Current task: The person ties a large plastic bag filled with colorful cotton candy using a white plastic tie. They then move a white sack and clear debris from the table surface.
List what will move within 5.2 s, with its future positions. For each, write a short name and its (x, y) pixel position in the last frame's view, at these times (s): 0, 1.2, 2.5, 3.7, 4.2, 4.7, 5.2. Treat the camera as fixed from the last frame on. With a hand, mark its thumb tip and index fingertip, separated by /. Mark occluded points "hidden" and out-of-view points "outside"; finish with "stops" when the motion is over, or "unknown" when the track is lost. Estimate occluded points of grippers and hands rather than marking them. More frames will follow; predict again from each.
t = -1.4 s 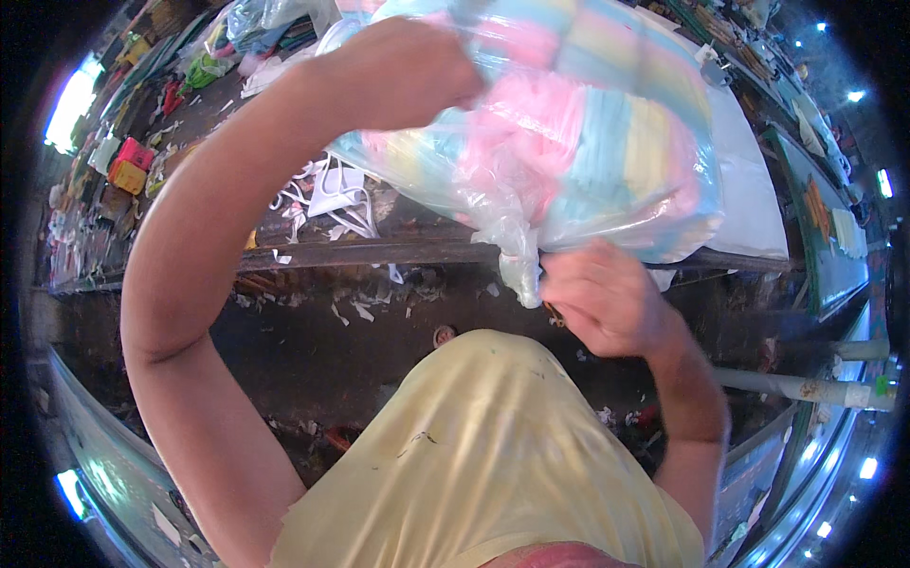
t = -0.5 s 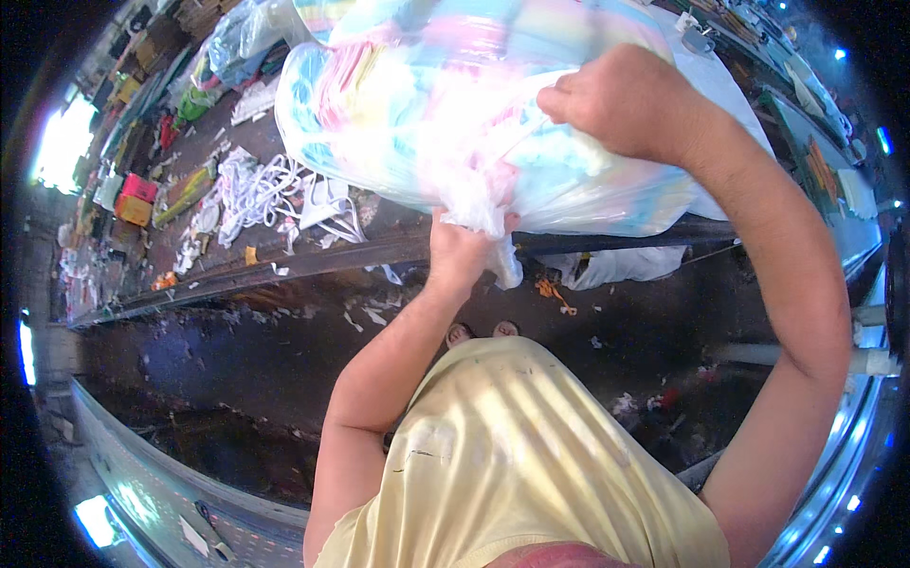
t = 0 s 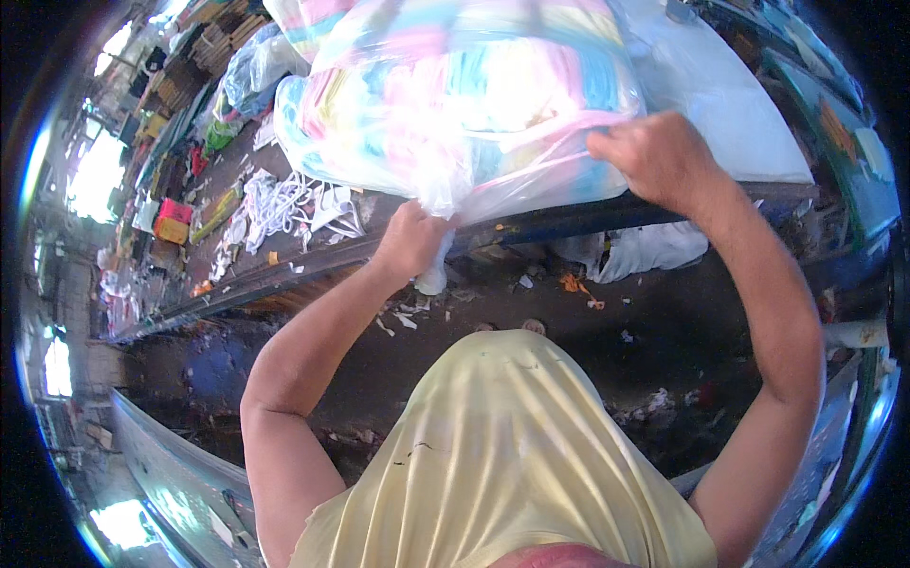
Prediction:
large clear bag of pastel items: (458, 92) (425, 101) (447, 99) (387, 90) (389, 80) (408, 81) (442, 95)
pale pink tie strip: (537, 165) (409, 194) (543, 190) (373, 201) (356, 180) (397, 162) (481, 176)
left hand: (449, 222)/(444, 219) (360, 262)/(360, 267) (445, 191)/(471, 215) (376, 279)/(389, 265) (476, 222)/(457, 167) (454, 276)/(456, 271) (410, 253)/(393, 243)
right hand: (613, 148)/(603, 145) (383, 203)/(394, 204) (610, 187)/(629, 200) (358, 164)/(375, 170) (334, 152)/(348, 154) (357, 148)/(379, 149) (500, 230)/(517, 217)

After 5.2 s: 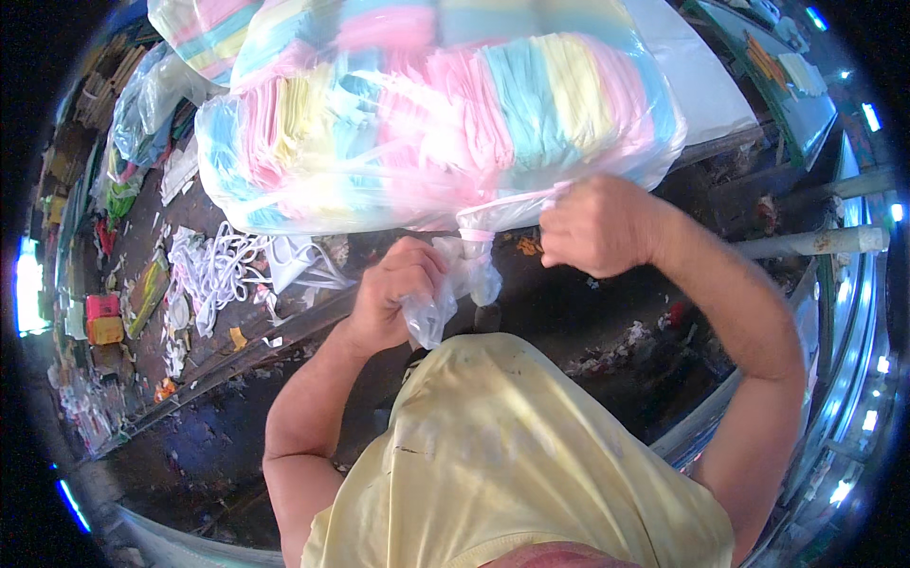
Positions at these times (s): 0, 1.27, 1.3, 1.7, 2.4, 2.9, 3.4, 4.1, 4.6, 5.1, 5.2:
large clear bag of pastel items: (438, 99) (410, 103) (410, 100) (422, 79) (411, 82) (457, 83) (442, 85) (427, 81) (413, 60) (449, 74) (450, 75)
pale pink tie strip: (512, 200) (462, 242) (463, 241) (480, 211) (515, 148) (533, 219) (446, 263) (437, 233) (427, 201) (485, 170) (509, 196)
left hand: (444, 307)/(424, 304) (411, 288)/(417, 271) (416, 283)/(421, 262) (457, 246)/(457, 224) (454, 216)/(456, 212) (452, 236)/(464, 224) (470, 241)/(474, 251) (402, 219)/(440, 218) (450, 208)/(452, 204) (467, 228)/(453, 206) (465, 239)/(452, 214)
right hand: (550, 261)/(568, 244) (372, 274)/(383, 264) (371, 272)/(383, 261) (369, 254)/(390, 253) (583, 118)/(581, 114) (567, 231)/(574, 231) (433, 275)/(433, 264) (392, 254)/(399, 251) (422, 170)/(425, 157) (542, 169)/(551, 162) (551, 196)/(556, 191)

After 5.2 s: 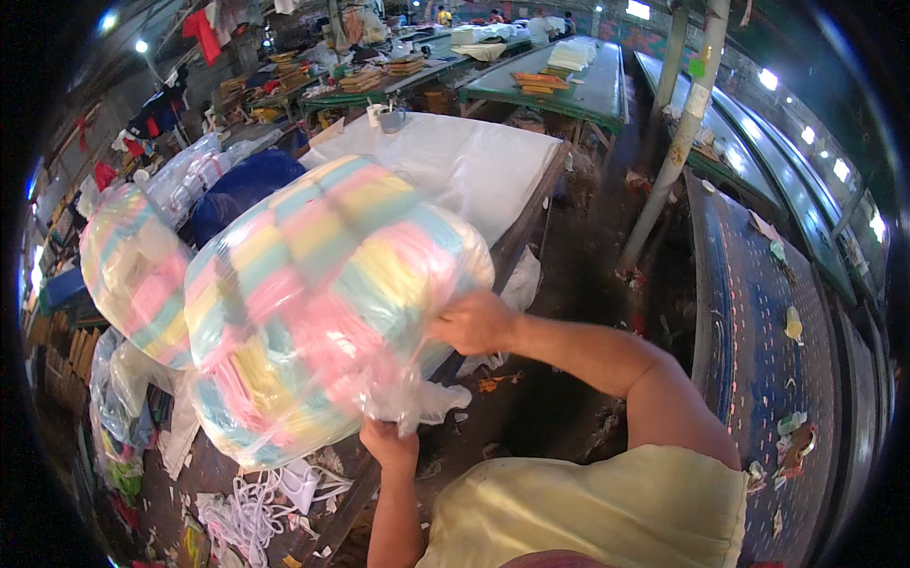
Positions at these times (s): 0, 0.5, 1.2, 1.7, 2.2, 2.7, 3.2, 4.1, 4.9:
large clear bag of pastel items: (330, 302) (333, 304) (328, 304) (319, 314) (319, 318) (317, 312) (327, 310) (338, 300) (338, 297)
pale pink tie strip: (412, 358) (454, 416) (400, 436) (394, 413) (391, 412) (396, 426) (394, 427) (377, 433) (384, 410)
left hand: (407, 404)/(387, 393) (405, 414)/(396, 403) (392, 411)/(396, 404) (398, 406)/(408, 400) (416, 409)/(414, 396) (411, 402)/(404, 394) (397, 405)/(389, 393) (384, 413)/(370, 402) (389, 412)/(373, 394)
right hand: (435, 339)/(436, 333) (421, 406)/(408, 410) (393, 427)/(390, 427) (400, 411)/(398, 422) (391, 419)/(401, 417) (410, 436)/(415, 432) (431, 390)/(415, 387) (389, 415)/(382, 415) (398, 418)/(387, 411)

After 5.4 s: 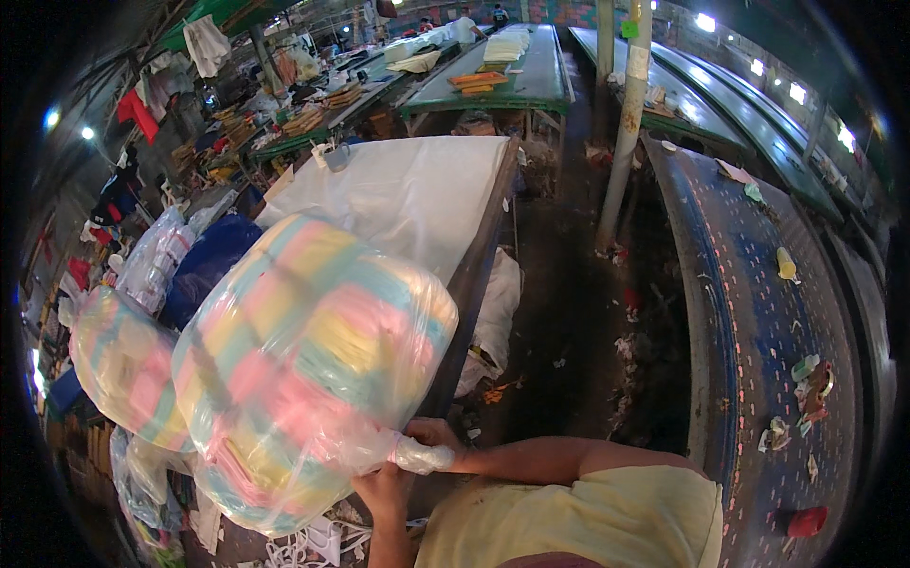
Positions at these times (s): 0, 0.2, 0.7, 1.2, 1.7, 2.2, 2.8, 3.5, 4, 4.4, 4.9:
pale pink tie strip: (392, 454) (393, 452) (397, 447) (407, 446) (412, 444) hidden hidden hidden hidden hidden (420, 442)
right hand: (400, 455)/(400, 445) (400, 452)/(403, 441) (418, 446)/(412, 434) (610, 105)/(604, 89) (679, 161)/(679, 149) (861, 436)/(871, 413) unknown

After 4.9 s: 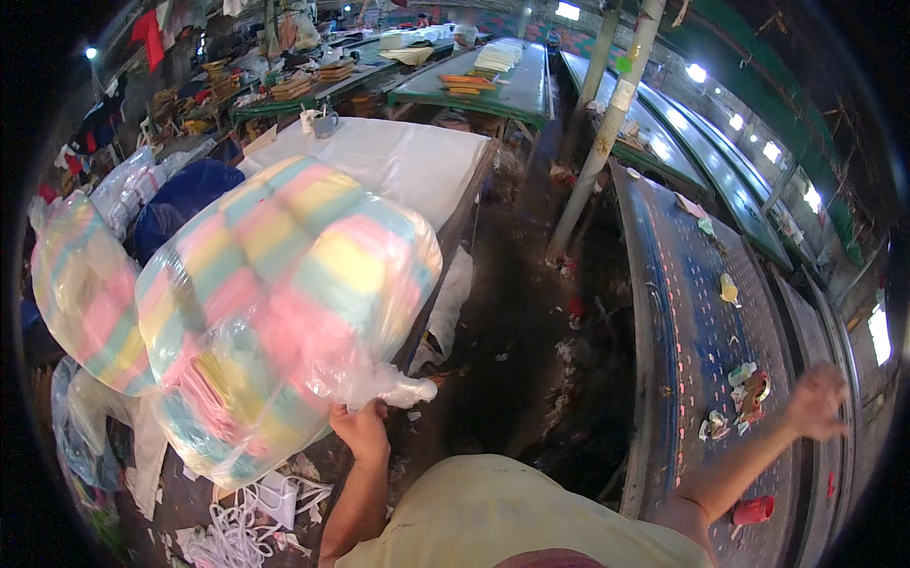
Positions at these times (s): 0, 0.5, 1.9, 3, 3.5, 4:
pale pink tie strip: (394, 388) (387, 389) (376, 394) (380, 385) (391, 399) (398, 406)
right hand: (843, 434)/(836, 395) (388, 403)/(377, 389) (378, 398)/(372, 387) (384, 387)/(385, 385) (391, 395)/(384, 386) (402, 377)/(382, 388)

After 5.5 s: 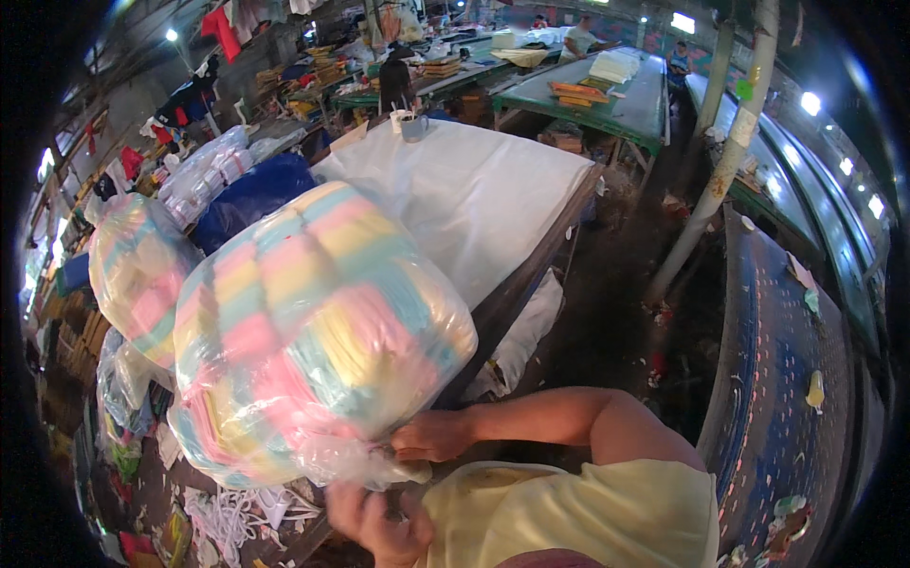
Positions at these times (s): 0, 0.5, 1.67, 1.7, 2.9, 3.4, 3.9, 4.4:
large clear bag of pastel items: (316, 334) (335, 323) (327, 333) (327, 331) (311, 359) (292, 364) stops
pale pink tie strip: hidden hidden (399, 456) (401, 454) (375, 417) (370, 436) (365, 444) (360, 452)
left hand: (398, 494)/(354, 480) (406, 431)/(391, 420) (362, 446)/(350, 451) (362, 444)/(350, 449) (349, 426)/(353, 429) (358, 437)/(361, 424) (372, 456)/(377, 430) (370, 444)/(376, 439)
right hand: (402, 459)/(408, 452) (409, 449)/(417, 452) (433, 507)/(440, 491) (433, 504)/(441, 489) (409, 414)/(406, 418) (387, 437)/(377, 438) (325, 456)/(323, 460) (357, 485)/(362, 483)

